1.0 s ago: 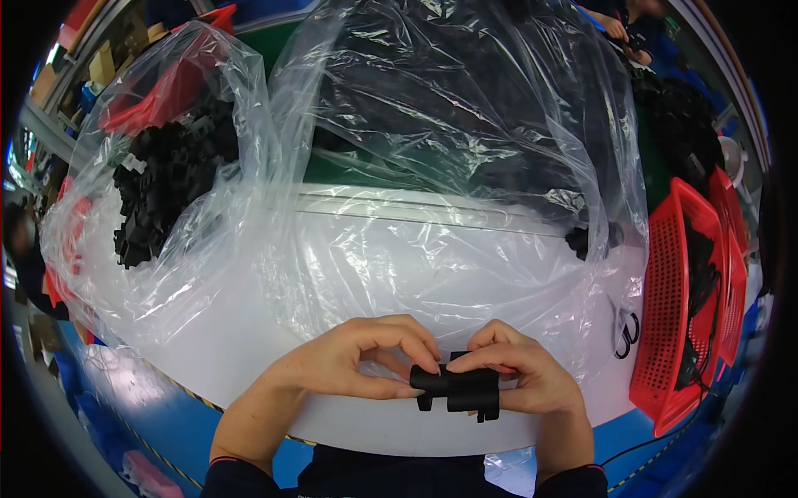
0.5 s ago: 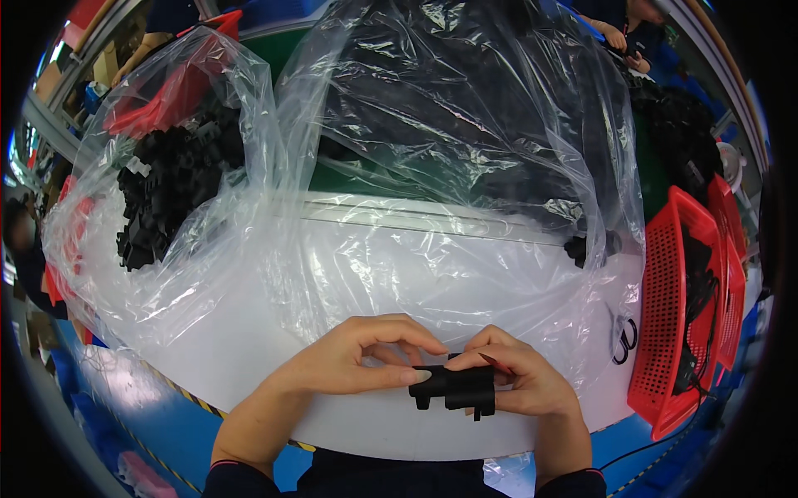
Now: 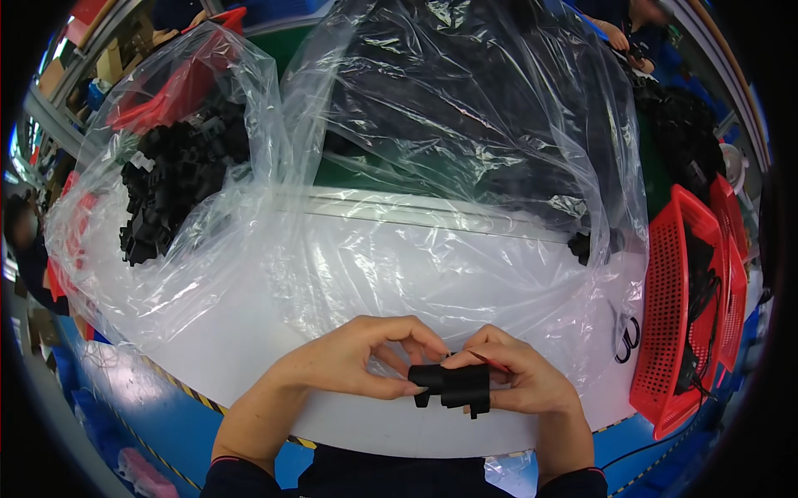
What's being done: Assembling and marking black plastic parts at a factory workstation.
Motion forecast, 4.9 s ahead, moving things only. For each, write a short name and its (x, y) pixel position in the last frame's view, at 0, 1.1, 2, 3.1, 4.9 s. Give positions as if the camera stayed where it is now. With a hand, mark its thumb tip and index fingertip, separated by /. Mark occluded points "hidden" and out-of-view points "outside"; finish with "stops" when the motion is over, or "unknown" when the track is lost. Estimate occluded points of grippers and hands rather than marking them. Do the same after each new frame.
black plastic part: (451, 385) (454, 360) (433, 378) (446, 369) (388, 437)
red utility knife: (494, 364) (487, 334) (465, 344) (479, 321) (515, 334)
dark-handled scissors: (625, 332) (625, 332) (625, 332) (625, 332) (518, 421)
left hand: (410, 392)/(441, 351) (413, 355)/(437, 344) (440, 391)/(445, 363) (443, 397)/(434, 339) (340, 443)/(390, 410)
right hand: (465, 408)/(448, 363) (459, 391)/(445, 332) (442, 404)/(424, 348) (474, 390)/(446, 338) (505, 446)/(510, 418)

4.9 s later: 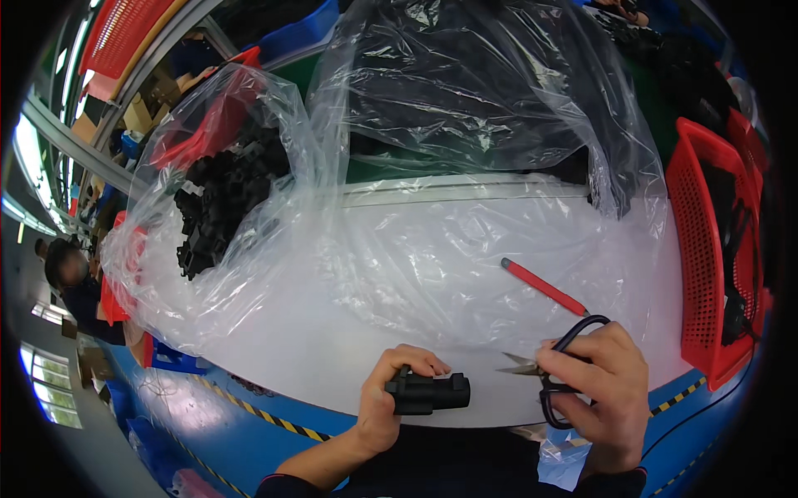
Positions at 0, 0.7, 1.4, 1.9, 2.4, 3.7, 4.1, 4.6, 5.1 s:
black plastic part: (428, 392) (433, 395) (435, 392) (436, 392) (429, 363) (420, 363) (420, 363) (429, 356) (176, 247)
dark-handled scissors: (557, 369) (496, 388) (497, 387) (493, 388) (496, 396) (487, 400) (486, 401) (491, 397) (603, 322)
left hand: (378, 393)/(431, 369) (404, 396)/(435, 374) (405, 389)/(436, 372) (401, 389)/(434, 372) (422, 424)/(399, 373) (431, 429)/(393, 383) (430, 428)/(395, 383) (432, 417)/(397, 368) (174, 250)/(160, 241)
right hand: (546, 398)/(542, 356) (494, 410)/(468, 394) (490, 410)/(468, 389) (486, 411)/(467, 385) (488, 421)/(474, 392) (478, 423)/(464, 395) (480, 417)/(463, 395) (492, 408)/(477, 383) (692, 269)/(699, 236)

